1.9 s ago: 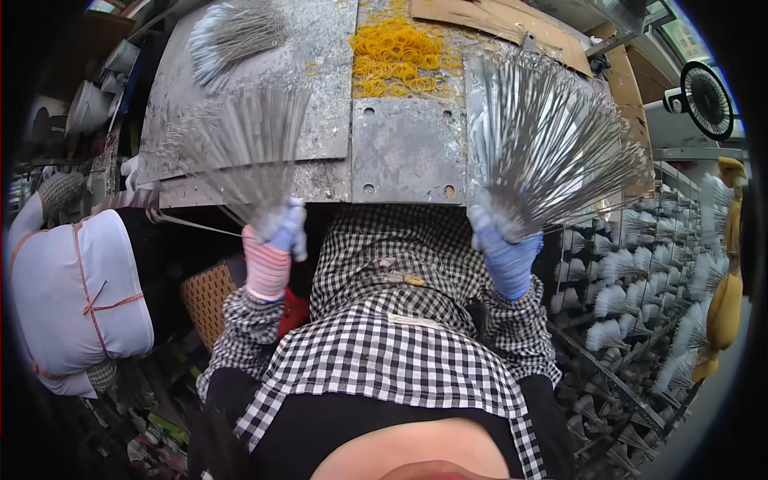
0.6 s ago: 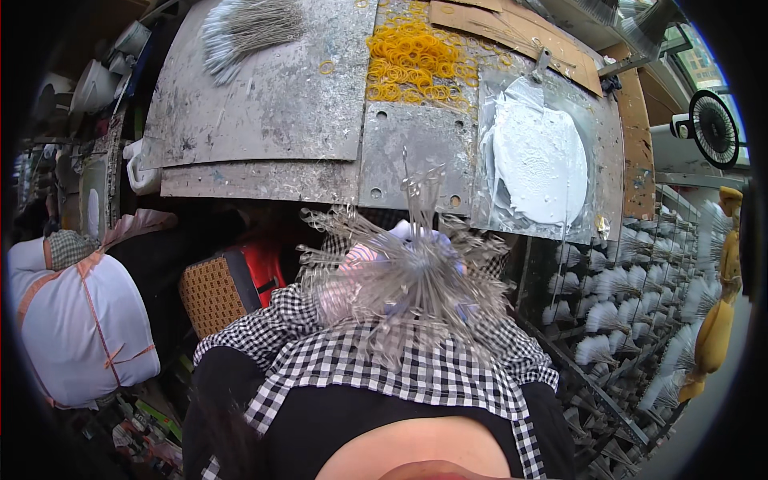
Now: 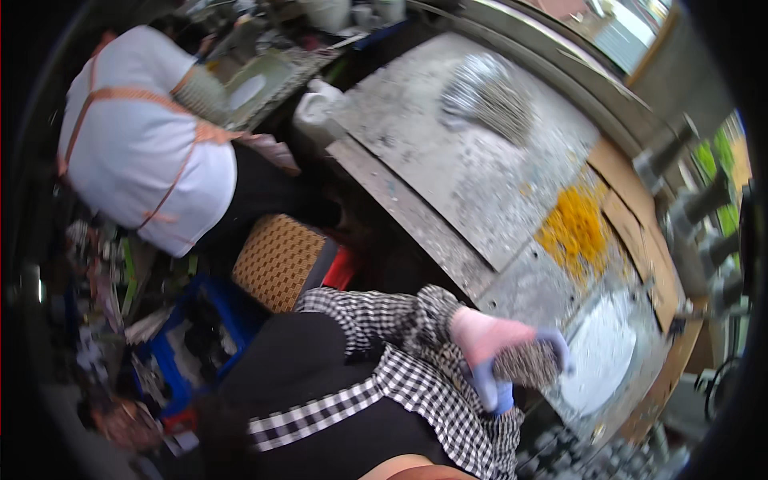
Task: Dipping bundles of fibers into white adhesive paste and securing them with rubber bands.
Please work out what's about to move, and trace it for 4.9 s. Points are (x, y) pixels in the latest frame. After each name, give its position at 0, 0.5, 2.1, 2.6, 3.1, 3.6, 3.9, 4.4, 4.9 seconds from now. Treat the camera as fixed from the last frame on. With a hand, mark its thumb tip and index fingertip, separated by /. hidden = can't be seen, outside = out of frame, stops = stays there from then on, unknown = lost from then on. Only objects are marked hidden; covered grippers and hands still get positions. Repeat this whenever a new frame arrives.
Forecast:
bundle of gray fibers with white tips: (523, 364) (564, 319) (555, 279) (542, 301) (536, 359) (511, 325) (517, 344) (503, 321) (495, 325)
left hand: (491, 408)/(567, 369) (579, 338)/(597, 310) (567, 298)/(573, 285) (543, 326)/(561, 291) (512, 379)/(539, 337) (483, 372)/(492, 363) (485, 380)/(493, 371) (487, 354)/(492, 346) (473, 383)/(494, 356)
right hand: (452, 348)/(461, 329) (491, 291)/(504, 274) (539, 335)/(623, 242) (500, 308)/(527, 282) (482, 354)/(496, 338) (463, 363)/(466, 353) (465, 370)/(468, 361) (469, 355)/(461, 342) (450, 362)/(465, 347)

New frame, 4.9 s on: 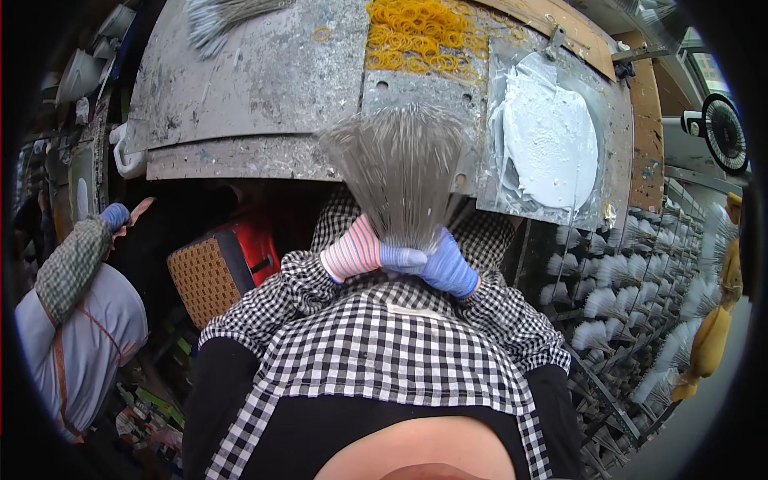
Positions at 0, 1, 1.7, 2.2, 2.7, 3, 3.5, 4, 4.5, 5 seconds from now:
bundle of gray fibers with white tips: (402, 186) (411, 192) (401, 179) (403, 201) (484, 209) (482, 152) (435, 87) (454, 120) (500, 191) (459, 134)
left hand: (424, 262)/(430, 216) (424, 253)/(429, 199) (423, 241)/(422, 208) (404, 222)/(428, 141) (481, 289)/(537, 212) (494, 242)/(526, 152) (481, 113)/(473, 77) (492, 178)/(480, 93) (498, 299)/(566, 222) (493, 159)/(502, 92)
right hand: (385, 256)/(389, 230) (383, 253)/(386, 228) (389, 259)/(385, 235) (404, 271)/(402, 242) (458, 209)/(455, 184) (453, 189)/(456, 165) (411, 149)/(425, 111) (420, 179)/(435, 136) (415, 164)/(401, 153) (422, 143)/(433, 118)

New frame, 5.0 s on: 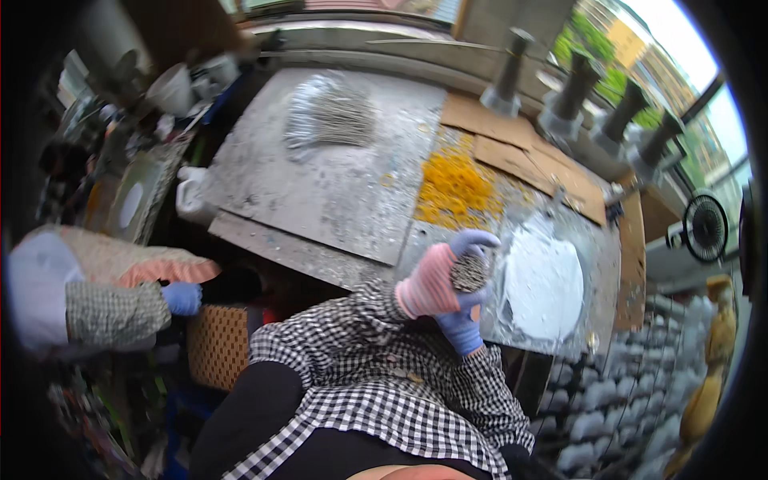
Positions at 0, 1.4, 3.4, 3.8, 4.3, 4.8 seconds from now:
bundle of gray fibers with white tips: (468, 276) (438, 244) (457, 277) (473, 251) (457, 247) (461, 262)
left hand: (487, 293)/(498, 248) (461, 243)/(466, 227) (461, 247)/(458, 228) (507, 274)/(508, 236) (490, 269)/(486, 243) (490, 277)/(487, 250)
right hand: (440, 281)/(451, 263) (418, 272)/(442, 258) (445, 269)/(470, 175) (431, 289)/(447, 247) (423, 267)/(445, 244) (427, 269)/(445, 248)

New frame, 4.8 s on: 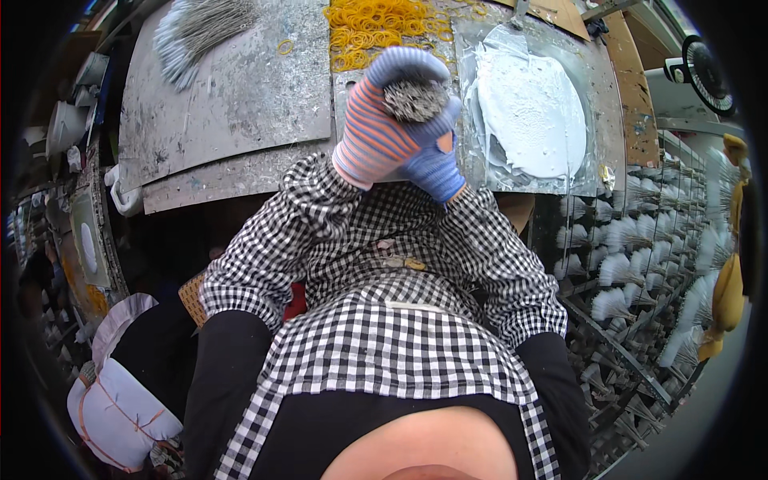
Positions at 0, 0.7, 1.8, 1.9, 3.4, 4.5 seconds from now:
bundle of gray fibers with white tips: (414, 102) (394, 146) (517, 146) (520, 147) (516, 144) (509, 148)
left hand: (462, 113)/(444, 75) (459, 111)/(457, 95) (455, 45)/(503, 21) (486, 54)/(532, 33) (543, 85)/(574, 63) (524, 84)/(558, 61)
right hand: (375, 125)/(390, 91) (394, 108)/(410, 76) (514, 134)/(528, 113) (515, 130)/(527, 112) (512, 133)/(518, 114) (504, 133)/(519, 114)

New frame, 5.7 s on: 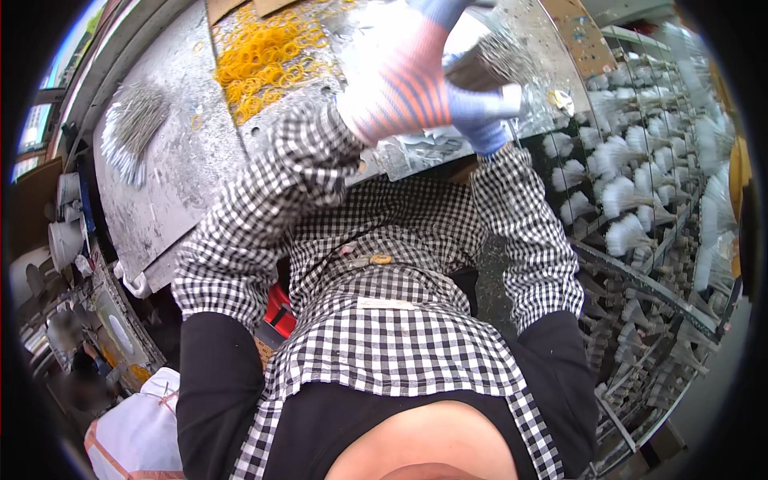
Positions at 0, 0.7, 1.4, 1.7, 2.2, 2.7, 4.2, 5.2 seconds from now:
bundle of gray fibers with white tips: (486, 66) (250, 137) (202, 115) (225, 126) (276, 132) (275, 150) (204, 245) (179, 246)
yellow rubber band: hidden hidden hidden (286, 44) (325, 54) (305, 69) hidden (132, 276)
left hand: (526, 81)/outside (280, 142)/(281, 134) (238, 89)/(232, 86) (261, 107)/(260, 101) (310, 151)/(298, 132) (324, 158)/(312, 140) (186, 268)/(187, 239) (154, 267)/(162, 221)
right hand: (419, 89)/(427, 63) (316, 81)/(315, 76) (273, 65)/(256, 81) (270, 77)/(250, 42) (296, 27)/(296, 51) (290, 47)/(275, 59) (291, 180)/(287, 173) (302, 162)/(299, 152)

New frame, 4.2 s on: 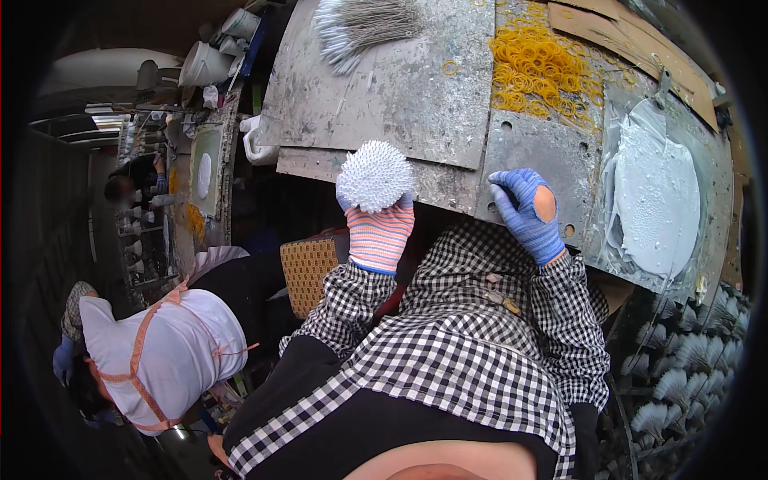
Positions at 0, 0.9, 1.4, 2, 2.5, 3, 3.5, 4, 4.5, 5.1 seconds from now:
bundle of gray fibers with white tips: (376, 178) (383, 171) (657, 124) (677, 193) (647, 190) (647, 189) (646, 189) (647, 188) (643, 183) (648, 188)
left hand: (341, 183)/(364, 161) (345, 170)/(378, 135) (696, 153)/(690, 134) (722, 234)/(739, 207) (707, 221)/(717, 212) (704, 213)/(717, 209) (707, 211)/(721, 205) (705, 204)/(720, 194) unknown
right hand: (497, 188)/(498, 181) (520, 183)/(521, 173) (641, 213)/(682, 184) (655, 178)/(660, 158) (652, 172)/(665, 153) (643, 174)/(655, 151) (648, 179)/(655, 157) (652, 176)/(652, 163) (654, 173)/(652, 156) (654, 170)/(654, 155)

